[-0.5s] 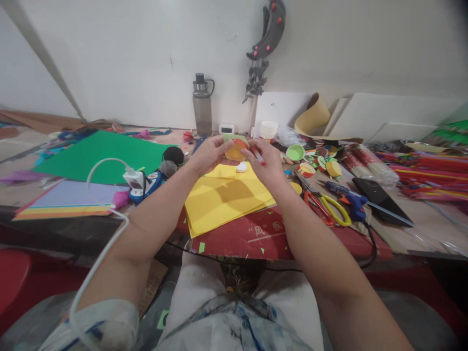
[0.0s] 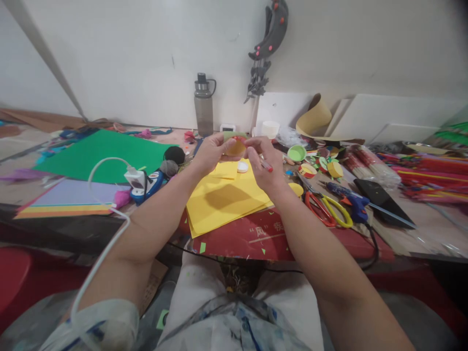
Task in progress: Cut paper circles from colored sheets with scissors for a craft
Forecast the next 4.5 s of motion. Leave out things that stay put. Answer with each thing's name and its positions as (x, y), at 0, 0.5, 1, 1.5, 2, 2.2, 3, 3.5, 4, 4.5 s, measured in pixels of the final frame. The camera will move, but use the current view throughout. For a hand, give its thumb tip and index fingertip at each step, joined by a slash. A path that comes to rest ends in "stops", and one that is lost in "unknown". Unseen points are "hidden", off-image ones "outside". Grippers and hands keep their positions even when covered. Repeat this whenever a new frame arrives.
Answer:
round yellow and green paper craft: (234, 147) (234, 148) (235, 145) (233, 140) (231, 137) (229, 135) (239, 140) (234, 153) (237, 151) (233, 142)
red and white marker pen: (260, 159) (260, 159) (263, 157) (265, 153) (266, 155) (270, 151) (264, 150) (258, 155) (260, 154) (262, 156)
left hand: (242, 139)/(241, 140) (243, 139)/(242, 141) (241, 135)/(241, 136) (236, 128)/(237, 130) (228, 121)/(231, 125) (225, 119)/(229, 123) (230, 126)/(236, 129) (236, 141)/(237, 143) (239, 142)/(242, 143) (237, 135)/(237, 135)
right hand: (248, 146)/(246, 145) (248, 147)/(244, 147) (253, 144)/(249, 145) (257, 141)/(252, 143) (259, 143)/(253, 143) (265, 140)/(258, 136) (246, 140)/(252, 142) (238, 151)/(245, 151) (239, 150)/(247, 147) (253, 144)/(248, 143)

